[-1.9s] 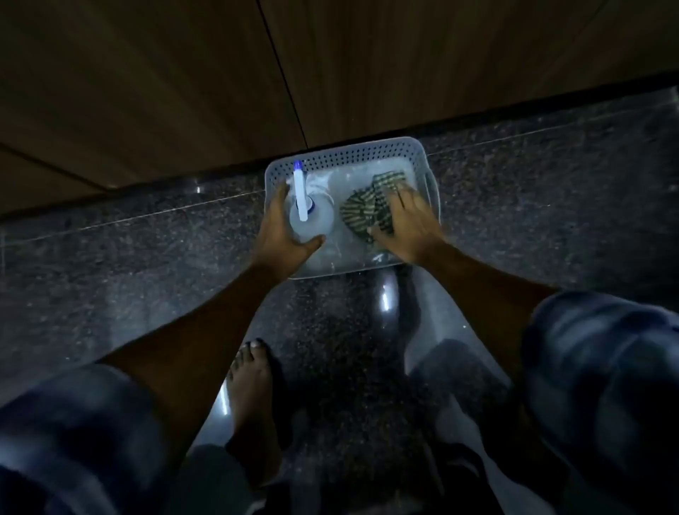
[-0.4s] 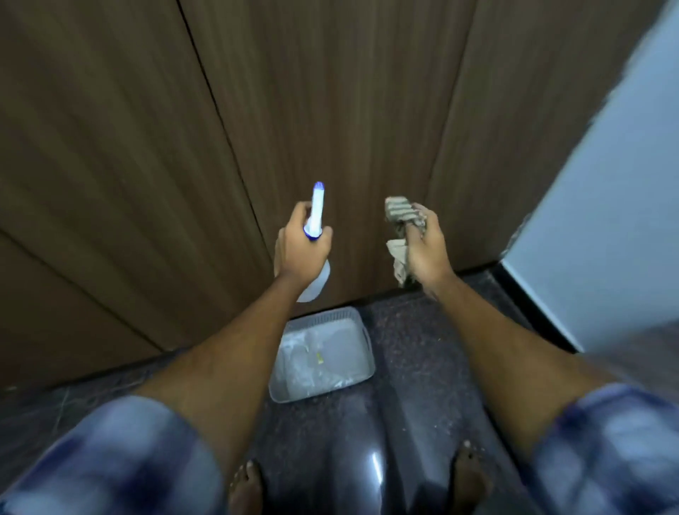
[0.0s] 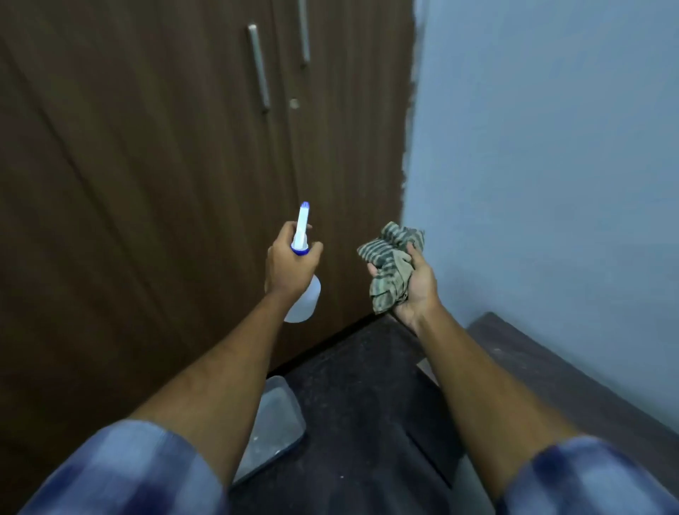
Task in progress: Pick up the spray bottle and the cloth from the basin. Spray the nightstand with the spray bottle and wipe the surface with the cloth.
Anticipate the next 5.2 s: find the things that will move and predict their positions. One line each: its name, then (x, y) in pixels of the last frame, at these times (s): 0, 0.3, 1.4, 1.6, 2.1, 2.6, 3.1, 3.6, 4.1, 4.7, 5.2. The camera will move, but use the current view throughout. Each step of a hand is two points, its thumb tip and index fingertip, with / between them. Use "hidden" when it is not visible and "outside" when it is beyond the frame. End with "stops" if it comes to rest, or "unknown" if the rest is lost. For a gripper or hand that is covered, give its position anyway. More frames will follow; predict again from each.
white spray bottle with blue nozzle: (301, 272) (434, 265) (489, 352) (466, 365) (417, 406) (399, 418) (394, 414) (392, 408) (386, 402) (389, 399) (419, 385)
green checked cloth: (389, 263) (538, 272) outside (664, 406) (555, 422) (525, 407) (502, 365) (510, 371) (492, 359) (452, 363) (531, 396)
left hand: (317, 245)/(311, 235) (459, 240)/(459, 228) (513, 322)/(525, 314) (493, 340)/(498, 333) (443, 382)/(439, 381) (428, 397)/(423, 396) (416, 388)/(427, 386) (422, 381)/(422, 380) (421, 366)/(418, 374) (419, 369)/(425, 374) (458, 359)/(456, 364)
right hand: (405, 246)/(389, 247) (545, 265)/(531, 256) outside (678, 396)/(662, 378) (570, 421)/(551, 395) (531, 402)/(518, 381) (491, 372)/(491, 361) (491, 374)/(507, 362) (462, 359)/(476, 348) (447, 379)/(447, 358) (503, 399)/(527, 386)

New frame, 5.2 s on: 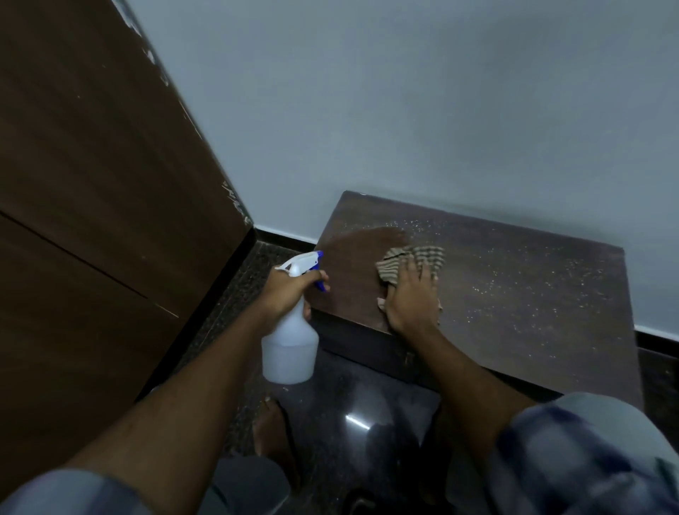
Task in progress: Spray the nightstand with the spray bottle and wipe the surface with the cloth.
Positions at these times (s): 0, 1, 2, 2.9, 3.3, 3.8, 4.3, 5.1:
white spray bottle with blue nozzle: (292, 330) (277, 286) (293, 281) (347, 274) (344, 279) (345, 342) (335, 409) (334, 394)
green checked cloth: (410, 267) (345, 223) (354, 225) (447, 218) (396, 222) (456, 272) (437, 303) (421, 302)
left hand: (322, 275)/(323, 280) (305, 239)/(305, 255) (321, 230)/(323, 245) (376, 224)/(376, 237) (374, 229)/(374, 245) (378, 287)/(378, 303) (364, 351)/(366, 364) (368, 332)/(372, 346)
right hand: (387, 285)/(403, 258) (345, 246)/(338, 225) (347, 251)/(344, 219) (417, 232)/(426, 212) (390, 249)/(389, 221) (443, 289)/(455, 267) (404, 332)/(421, 302) (400, 339)/(407, 310)

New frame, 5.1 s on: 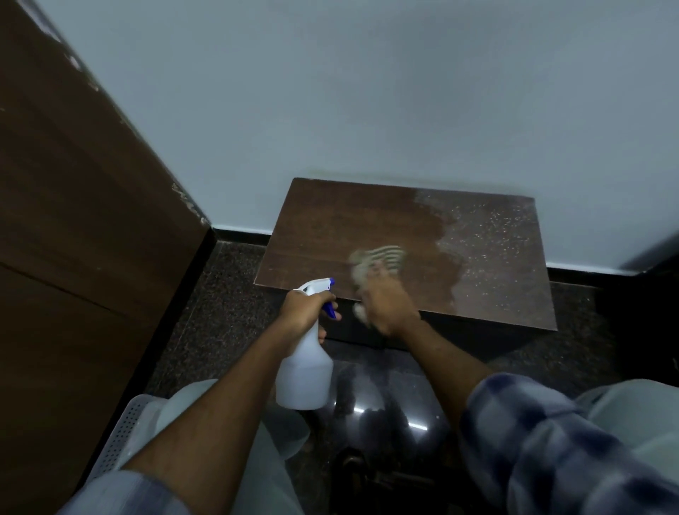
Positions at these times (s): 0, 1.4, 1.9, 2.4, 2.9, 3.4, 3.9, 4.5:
white spray bottle with blue nozzle: (307, 357) (369, 256) (369, 263) (458, 247) (430, 247) (432, 254) (438, 301) (424, 352)
green checked cloth: (375, 267) (457, 191) (412, 207) (518, 271) (525, 210) (510, 199) (522, 256) (484, 280)
left hand: (330, 298)/(335, 310) (394, 213)/(396, 224) (397, 218)/(399, 230) (496, 203)/(494, 216) (467, 205)/(466, 217) (473, 211)/(470, 225) (483, 255)/(482, 270) (461, 300)/(463, 314)
right hand: (360, 302)/(364, 277) (435, 211)/(455, 190) (407, 233)/(411, 209) (470, 293)/(507, 269) (491, 223)/(509, 209) (489, 219)/(500, 196) (524, 257)/(524, 244) (480, 312)/(474, 278)

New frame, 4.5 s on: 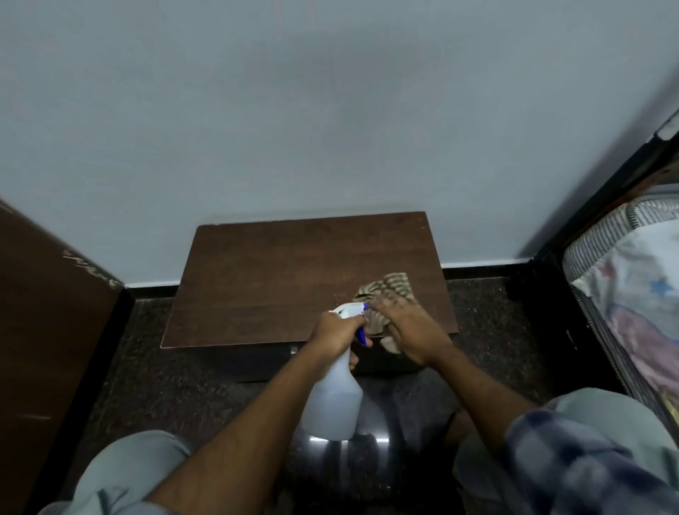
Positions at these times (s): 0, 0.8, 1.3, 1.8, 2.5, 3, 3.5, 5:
white spray bottle with blue nozzle: (335, 383) (301, 390) (247, 399) (181, 420) (157, 412) (160, 327) (170, 335) (264, 315)
green checked cloth: (385, 297) (395, 281) (372, 283) (250, 311) (188, 288) (247, 241) (200, 242) (362, 223)
left hand: (362, 323)/(366, 336) (318, 328)/(322, 338) (261, 332)/(268, 344) (176, 346)/(187, 362) (150, 345)/(162, 352) (161, 271)/(170, 282) (175, 277)/(185, 288) (287, 262)/(290, 271)
right hand: (387, 329)/(377, 296) (390, 304)/(388, 278) (334, 307)/(355, 291) (259, 330)/(245, 305) (193, 309)/(188, 285) (225, 264)/(239, 247) (192, 261)/(191, 247) (357, 243)/(363, 222)

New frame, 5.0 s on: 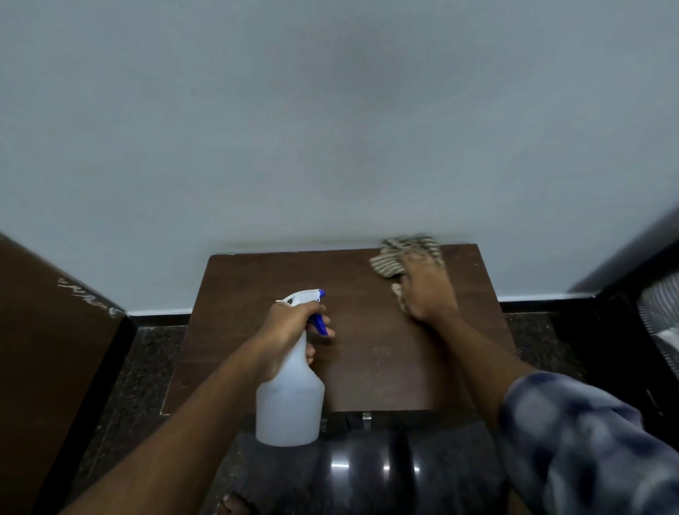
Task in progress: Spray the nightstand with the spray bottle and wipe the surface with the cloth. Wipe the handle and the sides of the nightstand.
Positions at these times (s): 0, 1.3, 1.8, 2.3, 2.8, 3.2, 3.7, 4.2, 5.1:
white spray bottle with blue nozzle: (293, 382) (322, 497) outside outside outside outside outside outside outside
green checked cloth: (406, 259) (443, 329) (241, 363) (198, 366) (267, 359) (490, 351) (488, 345) (490, 356) (372, 429)
left hand: (320, 311)/(324, 324) (339, 408)/(343, 418) (234, 425)/(238, 428) (200, 432)/(207, 435) (228, 434)/(238, 442) (316, 459)/(327, 472) (365, 438)/(357, 433) (359, 479)/(362, 485) (334, 503)/(339, 512)
right hand: (401, 284)/(405, 257) (414, 353)/(426, 345) (244, 413)/(240, 378) (215, 391)/(193, 366) (283, 385)/(261, 360) (465, 389)/(479, 351) (467, 376)/(477, 344) (476, 386)/(477, 358) (391, 423)/(371, 413)

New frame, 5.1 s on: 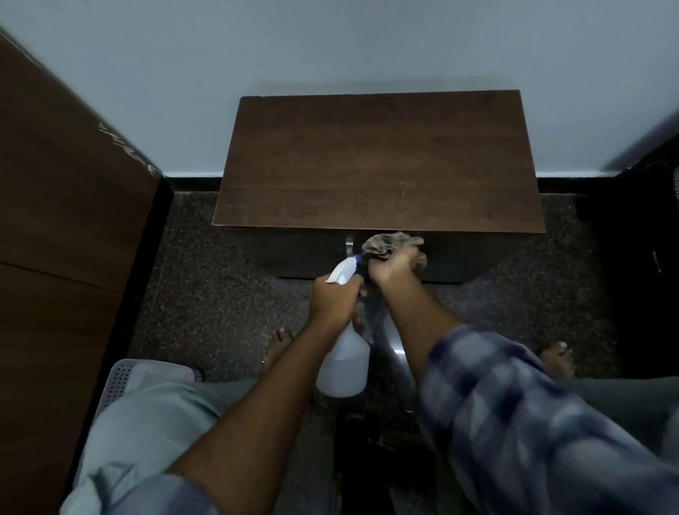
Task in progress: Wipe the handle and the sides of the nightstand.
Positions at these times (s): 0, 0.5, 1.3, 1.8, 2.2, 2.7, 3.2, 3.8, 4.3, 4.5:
white spray bottle with blue nozzle: (345, 343) (340, 334) (339, 333) (322, 330) (310, 327) (314, 329) (318, 328) (344, 337) (345, 337) (341, 334)
green checked cloth: (392, 247) (382, 242) (402, 281) (355, 265) (343, 243) (342, 244) (344, 238) (411, 301) (380, 249) (381, 238)
left hand: (358, 284)/(363, 290) (350, 274)/(356, 270) (353, 278)/(354, 282) (333, 273)/(333, 266) (316, 276)/(317, 272) (318, 275)/(321, 278) (320, 270)/(321, 262) (361, 282)/(362, 292) (357, 283)/(361, 289) (354, 282)/(356, 282)
right hand: (409, 245)/(392, 233) (396, 234)/(378, 227) (410, 271)/(389, 270) (369, 259)/(351, 254) (360, 244)/(348, 230) (334, 245)/(344, 253) (345, 227)/(335, 230) (421, 291)/(408, 285) (397, 236)/(377, 232) (390, 232)/(386, 235)

